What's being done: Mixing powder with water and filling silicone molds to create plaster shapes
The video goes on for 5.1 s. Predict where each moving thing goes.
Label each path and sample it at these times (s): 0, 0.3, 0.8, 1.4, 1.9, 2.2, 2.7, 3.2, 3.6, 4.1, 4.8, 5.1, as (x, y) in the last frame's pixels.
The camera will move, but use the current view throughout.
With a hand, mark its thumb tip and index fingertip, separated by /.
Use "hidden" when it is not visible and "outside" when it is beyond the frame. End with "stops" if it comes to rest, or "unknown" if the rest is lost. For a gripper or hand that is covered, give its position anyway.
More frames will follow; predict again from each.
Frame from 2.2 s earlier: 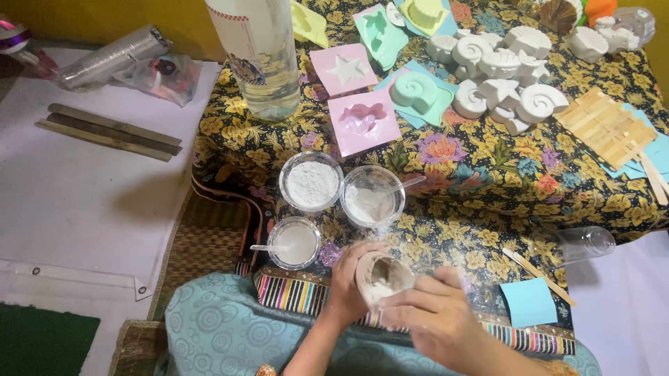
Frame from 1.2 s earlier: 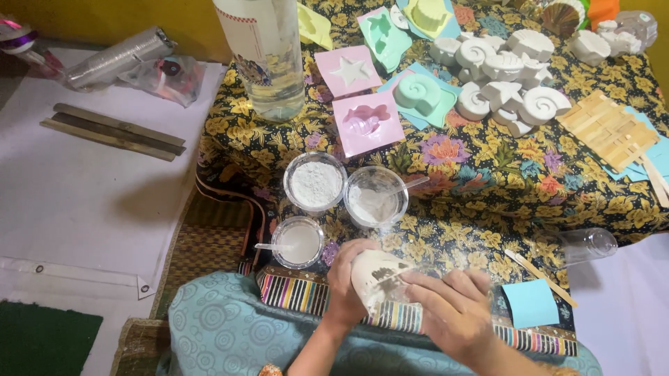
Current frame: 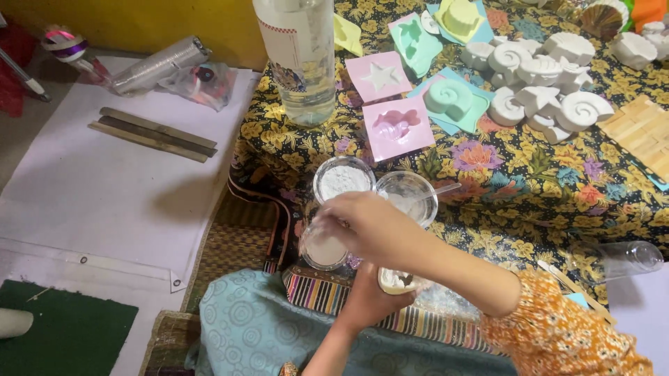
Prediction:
paper mixing cup: (397, 280) (394, 279) (391, 270) (420, 273) (411, 272) (416, 271) (430, 272) stops
wooden stirring stick: hidden hidden hidden hidden hidden hidden hidden (416, 251) (414, 254) (431, 271) (427, 270) (434, 279)
clear plastic spoon: (317, 227) (340, 227) (349, 225) (441, 255) (430, 275) (431, 277) (409, 275) (398, 263) (399, 262) (403, 257) (405, 259) (408, 260)
left hand: (413, 294)/(404, 261) (409, 289)/(399, 252) (411, 284)/(393, 244) (428, 296)/(402, 241) (417, 296)/(395, 240) (423, 291)/(396, 243) (422, 295)/(419, 268) (401, 262)/(406, 250) (399, 263)/(403, 255) (403, 257)/(409, 250) stops
right hand: (327, 228)/(323, 224) (344, 221)/(341, 224) (367, 213)/(360, 214) (456, 273)/(449, 267) (448, 289)/(436, 285) (450, 283)/(436, 279) (429, 286)/(424, 273) (431, 267)/(442, 265) (418, 264)/(421, 249) (455, 288)/(451, 293) (447, 281)/(443, 281) (462, 289)/(455, 292)

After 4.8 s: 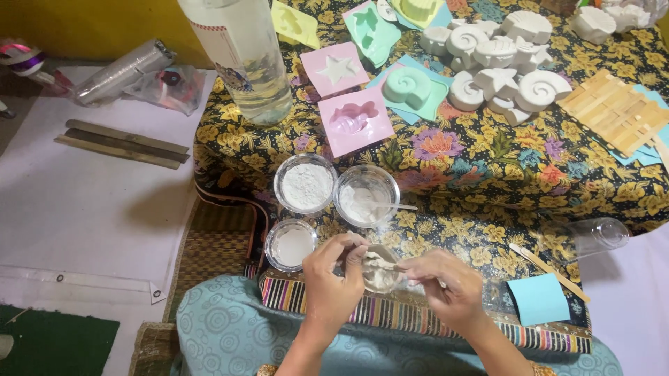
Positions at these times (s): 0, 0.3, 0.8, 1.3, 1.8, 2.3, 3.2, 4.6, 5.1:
clear plastic spoon: (363, 256) (366, 257) (363, 258) (361, 258) (330, 259) (314, 264) hidden (278, 220) (278, 220)
white bottle cap: hidden hidden hidden hidden hidden hidden outside (518, 346) hidden
left hand: (362, 255)/(367, 246) (361, 256)/(366, 247) (363, 258)/(367, 251) (355, 261)/(364, 250) (333, 265)/(334, 257) (315, 267)/(313, 262) (270, 298)/(248, 289) outside/(591, 305) (384, 310)/(399, 294)
right hand: (413, 273)/(406, 274) (426, 281)/(416, 285) (416, 292)/(413, 295) (407, 286)/(399, 288) (403, 276)/(396, 274) (398, 263)/(390, 261) (242, 83)/outside unknown

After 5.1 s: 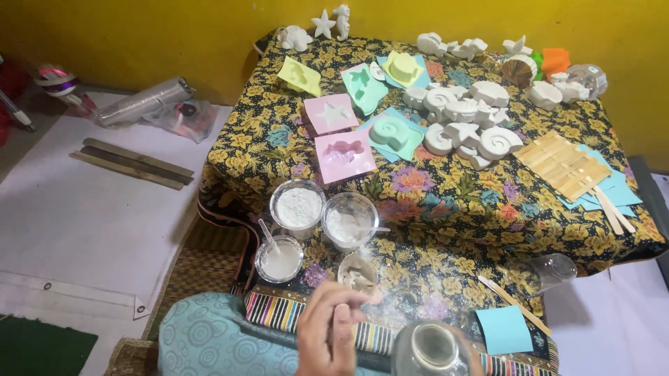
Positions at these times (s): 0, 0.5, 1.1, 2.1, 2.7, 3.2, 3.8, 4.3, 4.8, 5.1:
paper mixing cup: (360, 274) (365, 287) (371, 300) (372, 301) (366, 282) stops
clear plastic water bottle: hidden (429, 367) (428, 352) (433, 348) (389, 286) (261, 70) (263, 72) (263, 69) (262, 70) (264, 94)
white bottle cap: hidden hidden hidden hidden (272, 218) (265, 121) (257, 7) outside outside outside
left hand: (350, 309)/(366, 301) (376, 319)/(342, 261) (376, 321)/(347, 285) (369, 323)/(348, 282) (270, 188)/(279, 169) outside outside outside (266, 2)/outside (218, 42)/outside

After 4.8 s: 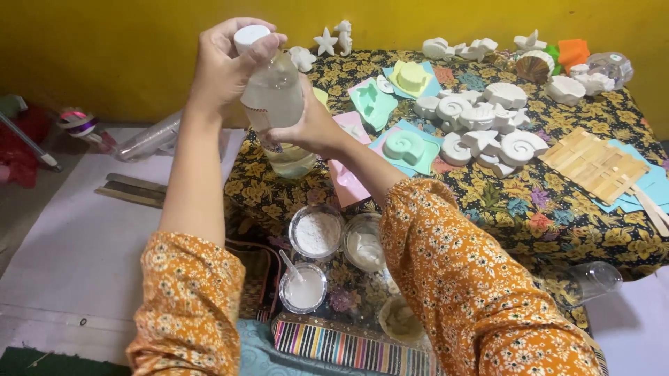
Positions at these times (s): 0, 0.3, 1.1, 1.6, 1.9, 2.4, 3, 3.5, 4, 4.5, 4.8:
paper mixing cup: (400, 319) (400, 319) (406, 327) (409, 325) (410, 325) (405, 325) (408, 322) (414, 327) stops
wooden stirring stick: (410, 314) (410, 314) (414, 327) (421, 328) (412, 338) (407, 330) (404, 312) (423, 328) (416, 325) (421, 313) (417, 329)
clear plastic water bottle: (276, 110) (287, 145) stops
left hand: (276, 46)/(271, 29) (232, 98)/(170, 43) (424, 347)/(399, 306) (423, 347)/(400, 307) (415, 347)/(402, 305) (415, 345)/(403, 309) (422, 342)/(398, 310) (403, 355)/(399, 307) (424, 345)/(404, 307) (423, 342)/(400, 306) (419, 348)/(401, 305)
right hand: (267, 136)/(278, 75) (354, 189)/(354, 134) (430, 340)/(419, 328) (439, 338)/(431, 331) (423, 350)/(409, 339) (420, 333)/(414, 340) (419, 320)/(413, 317) (443, 330)/(430, 336) (426, 329)/(430, 335) (429, 316)/(424, 317) (432, 341)/(424, 343)

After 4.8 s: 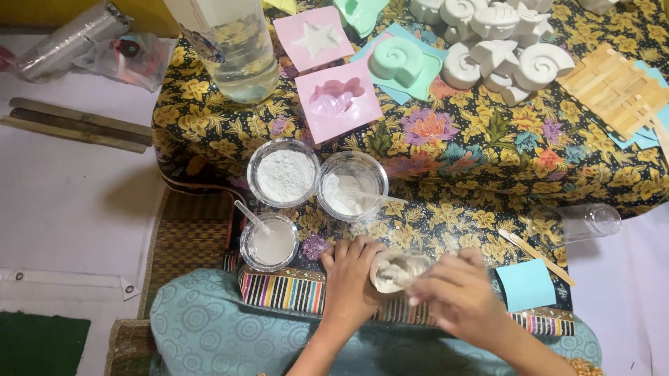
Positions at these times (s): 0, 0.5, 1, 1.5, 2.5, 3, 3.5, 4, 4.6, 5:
wooden stirring stick: (402, 279) (394, 294) (415, 285) (423, 281) (413, 276) (431, 269) (453, 255) (446, 296) (468, 260) hidden
left hand: (401, 292)/(383, 249) (378, 303)/(384, 248) (384, 289)/(386, 253) (379, 290)/(384, 250) (393, 286)/(378, 247) (418, 293)/(374, 245) (417, 291)/(376, 249) (402, 289)/(376, 249) (395, 287)/(372, 248) (385, 283)/(358, 240)
right hand: (419, 289)/(410, 293) (395, 319)/(397, 319) (423, 297)/(424, 297) (429, 295)/(428, 291) (418, 290)/(417, 285) (452, 264)/(449, 260) (468, 239)/(470, 234) (487, 334)/(476, 330) (498, 246)/(501, 240) (251, 260)/(251, 256)

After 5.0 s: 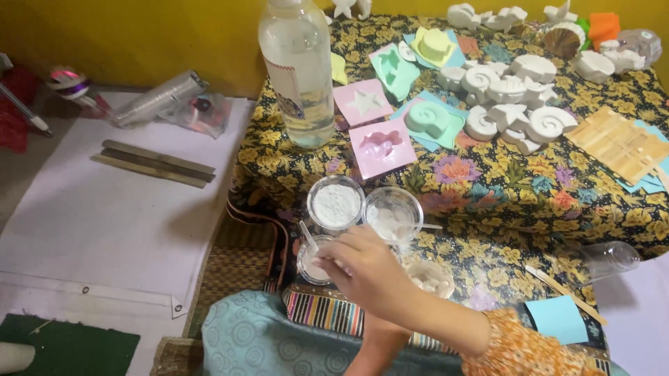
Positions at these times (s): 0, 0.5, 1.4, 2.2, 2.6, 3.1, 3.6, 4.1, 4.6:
clear plastic spoon: (308, 236) (308, 236) (308, 236) (308, 236) (324, 248) (344, 264) (348, 276) (353, 274) (366, 271)
yellow silicone seahorse mold: (338, 69) (338, 69) (525, 116) (470, 268) stops
left hand: (419, 303)/(393, 264) (432, 302)/(394, 267) (425, 295)/(397, 257) (342, 280)/(317, 242) (343, 278)/(330, 247) (344, 277)/(318, 245) (342, 280)/(309, 244) (343, 281)/(321, 250) (344, 285)/(328, 262)
right hand: (318, 262)/(319, 258) (344, 53)/(349, 42) (554, 89)/(555, 72) (341, 291)/(324, 252) (307, 279)/(304, 278) (362, 279)/(351, 264) (375, 298)/(376, 282) (378, 291)/(377, 277) (397, 283)/(391, 271)

